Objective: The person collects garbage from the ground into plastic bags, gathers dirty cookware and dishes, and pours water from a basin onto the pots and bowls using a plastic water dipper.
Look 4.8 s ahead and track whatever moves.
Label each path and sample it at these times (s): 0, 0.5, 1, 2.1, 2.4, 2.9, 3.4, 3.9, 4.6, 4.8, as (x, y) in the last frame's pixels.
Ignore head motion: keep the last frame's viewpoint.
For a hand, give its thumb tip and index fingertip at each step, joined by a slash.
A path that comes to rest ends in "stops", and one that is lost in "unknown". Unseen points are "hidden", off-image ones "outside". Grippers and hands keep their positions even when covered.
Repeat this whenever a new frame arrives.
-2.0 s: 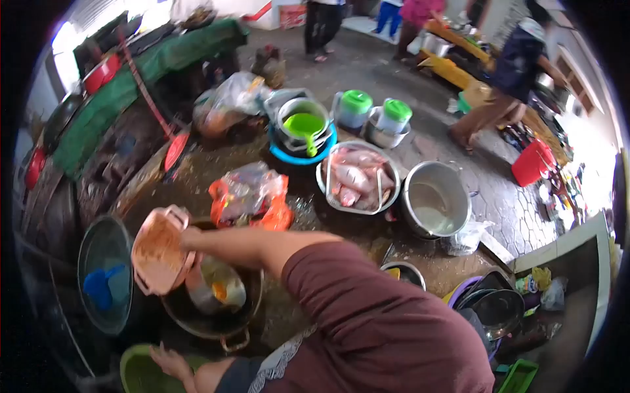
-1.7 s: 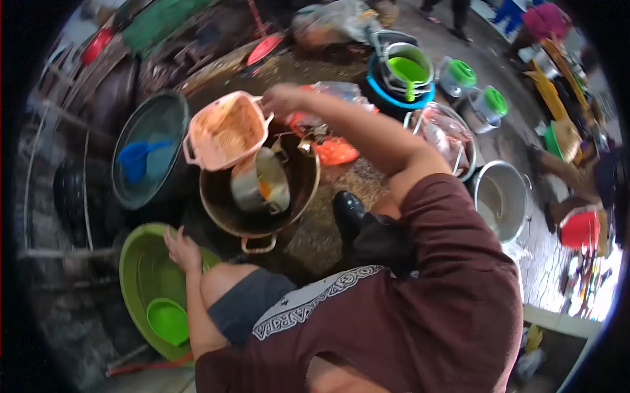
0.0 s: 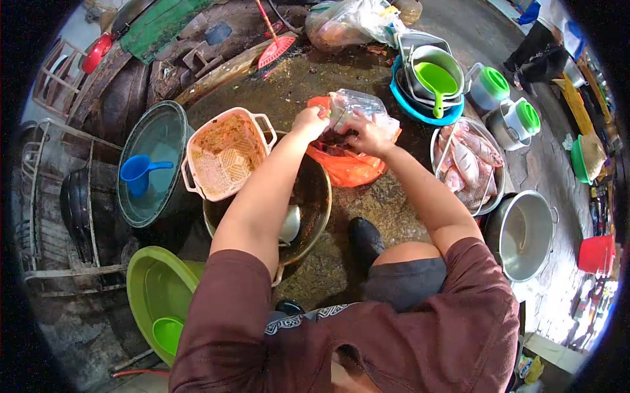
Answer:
orange plastic bag: (349, 157) (348, 153) (352, 143) (334, 120) stops
clear plastic container: (357, 107) (393, 88) (393, 88) (393, 88) (393, 88) (393, 88) (393, 88) (393, 88) (393, 88) (402, 103)
left hand: (331, 116)/(323, 114) (311, 100)/(311, 91) (320, 96)/(327, 90) (171, 263)/(162, 252) (181, 272)/(169, 264) (186, 267)/(167, 259) (186, 267)/(167, 259) unknown
right hand: (350, 141)/(345, 132) (334, 154)/(330, 147) (325, 164)/(325, 160) (310, 215)/(310, 208) (309, 176)/(312, 174) (391, 112)/(390, 105) (379, 116)/(380, 115) (389, 110)/(389, 104) (390, 127)/(398, 129) (392, 130)/(395, 131)

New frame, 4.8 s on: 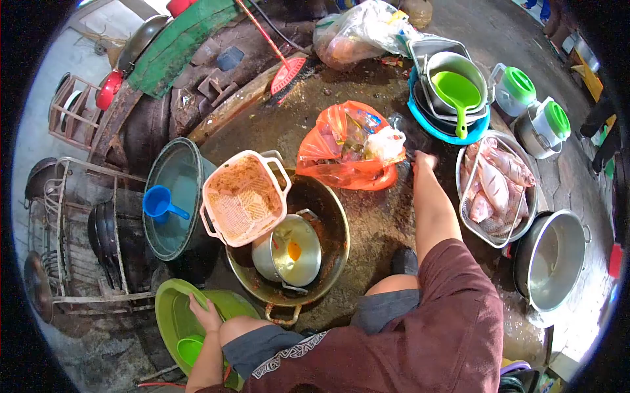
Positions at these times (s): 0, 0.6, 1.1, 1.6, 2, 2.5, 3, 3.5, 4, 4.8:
clear plastic container: (413, 138) (407, 159) (369, 136) (338, 136) stops
left hand: (208, 302)/(191, 293) (208, 301)/(191, 293) (209, 302)/(192, 296) (210, 302)/(191, 298) (207, 302)/(192, 299) (199, 299)/(198, 295) (225, 308)/(230, 303) (155, 265)/(162, 246) unknown
right hand: (415, 151)/(418, 152) (425, 163)/(431, 155) (394, 161)/(382, 144) (355, 166)/(343, 160) (381, 194)/(371, 186) (397, 179)/(385, 166) (245, 308)/(240, 297) (187, 247)/(183, 246) unknown

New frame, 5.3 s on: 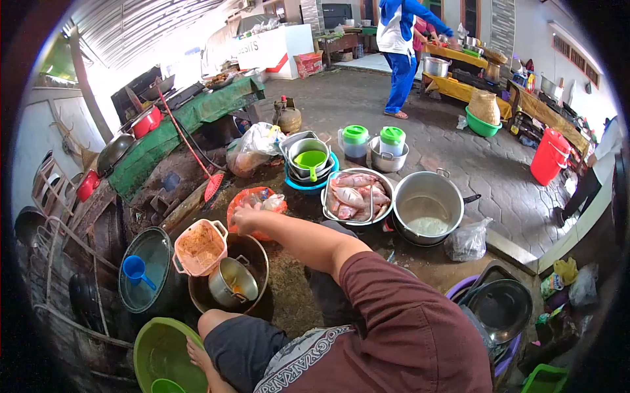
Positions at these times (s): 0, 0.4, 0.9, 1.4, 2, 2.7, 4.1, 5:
left hand: (200, 347)/(187, 338) (206, 344)/(187, 338) (202, 344)/(187, 337) (201, 346)/(189, 342) (197, 348)/(193, 352) (211, 357)/(193, 350) (160, 273)/(158, 280) (141, 268)/(140, 279)
right hand: (244, 235)/(233, 229) (244, 226)/(246, 213) (246, 226)/(242, 214) (253, 234)/(248, 225) (282, 247)/(271, 245) (257, 250)/(250, 251) (426, 174)/(431, 181) (355, 114)/(356, 119)

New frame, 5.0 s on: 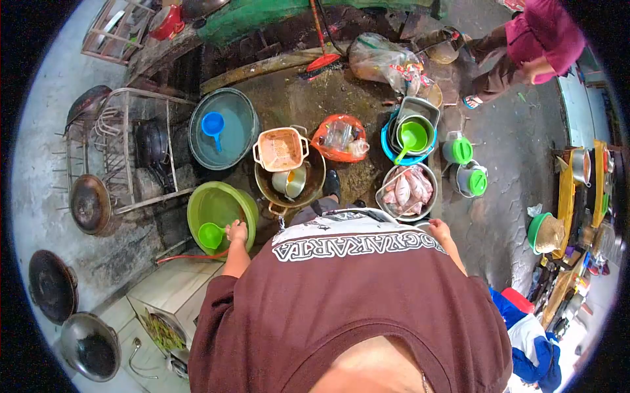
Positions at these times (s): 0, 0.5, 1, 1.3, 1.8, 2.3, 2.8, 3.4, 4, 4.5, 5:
red broom: (319, 34) (319, 34) (319, 34) (319, 34) outside outside (365, 48) (279, 46) (326, 53) (286, 53) (325, 57)
left hand: (244, 223)/(239, 220) (231, 183)/(227, 182) (245, 219)/(241, 221) (248, 188)/(246, 191) (275, 186)/(267, 186) (305, 226)/(302, 230) (295, 190)/(289, 192) (291, 178)/(285, 180) (310, 202)/(305, 205) (287, 162)/(281, 163) (284, 182)/(280, 184)
right hand: (431, 227)/(432, 221) (421, 212)/(423, 206) (421, 178)/(423, 174) (390, 77)/(388, 67) outside outside (402, 49)/(407, 50) (315, 40)/(316, 39) (362, 45)/(366, 49) (318, 37)/(321, 39) (352, 48)/(355, 50)

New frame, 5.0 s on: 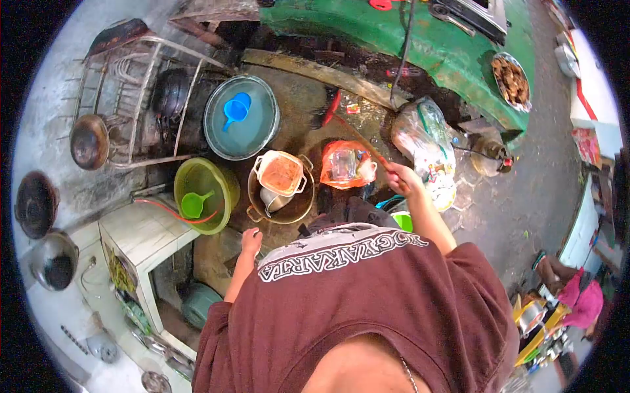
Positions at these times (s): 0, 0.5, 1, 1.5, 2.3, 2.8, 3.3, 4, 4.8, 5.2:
red broom: (362, 140) (381, 193) (369, 165) (413, 182) (356, 88) (324, 33) (342, 37) (334, 31) stops
white printed plastic sack: (425, 142) (425, 142) (425, 142) (425, 142) (425, 142) (425, 142) (425, 142) (429, 139) (422, 133) (413, 121)
bunch of yellow and red wrappers: hidden hidden hidden hidden hidden (440, 175) (440, 175) (446, 172) (439, 155) (422, 121)
left hand: (262, 234)/(258, 230) (248, 210)/(247, 204) (238, 204)/(237, 200) (280, 189)/(278, 185) (376, 93)/(372, 81) (341, 4)/(336, 7) (357, 72)/(350, 65) (442, 163)/(442, 151) (432, 124)/(431, 127) (418, 104)/(413, 102)
right hand: (388, 165)/(389, 169) (385, 233)/(388, 236) (379, 202)/(381, 205) (429, 233)/(430, 215) (364, 76)/(358, 79) (410, 219)/(406, 222) (389, 234)/(389, 234) (438, 166)/(448, 185) (431, 154)/(434, 152) (415, 123)/(419, 119)

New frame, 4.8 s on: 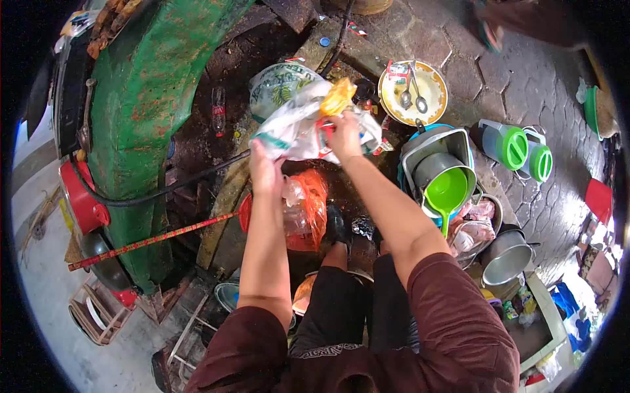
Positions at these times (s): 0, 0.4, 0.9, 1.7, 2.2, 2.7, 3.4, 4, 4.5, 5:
white printed plastic sack: (300, 113) (277, 125) (284, 126) (283, 139) (255, 153) (224, 154) (200, 143) (219, 158) (225, 158) (225, 158)
bunch of yellow and red wrappers: (336, 101) (265, 132) (286, 146) (270, 157) (270, 157) hidden hidden hidden hidden hidden
left hand: (253, 141)/(267, 132) (216, 172)/(222, 166) (270, 169)/(270, 169) (263, 200)/(264, 196) (235, 214)/(239, 208) (161, 188)/(166, 186) (137, 199)/(146, 196) (177, 202)/(161, 203) (172, 225)/(169, 222) (343, 231)/(336, 223)
right hand: (328, 130)/(325, 121) (265, 152)/(260, 139) (286, 166)/(274, 153) (320, 167)/(317, 150) (281, 197)/(288, 188) (218, 208)/(226, 198) (149, 190)/(159, 183) (191, 230)/(203, 204) (352, 193)/(356, 185) (352, 146)/(352, 130)

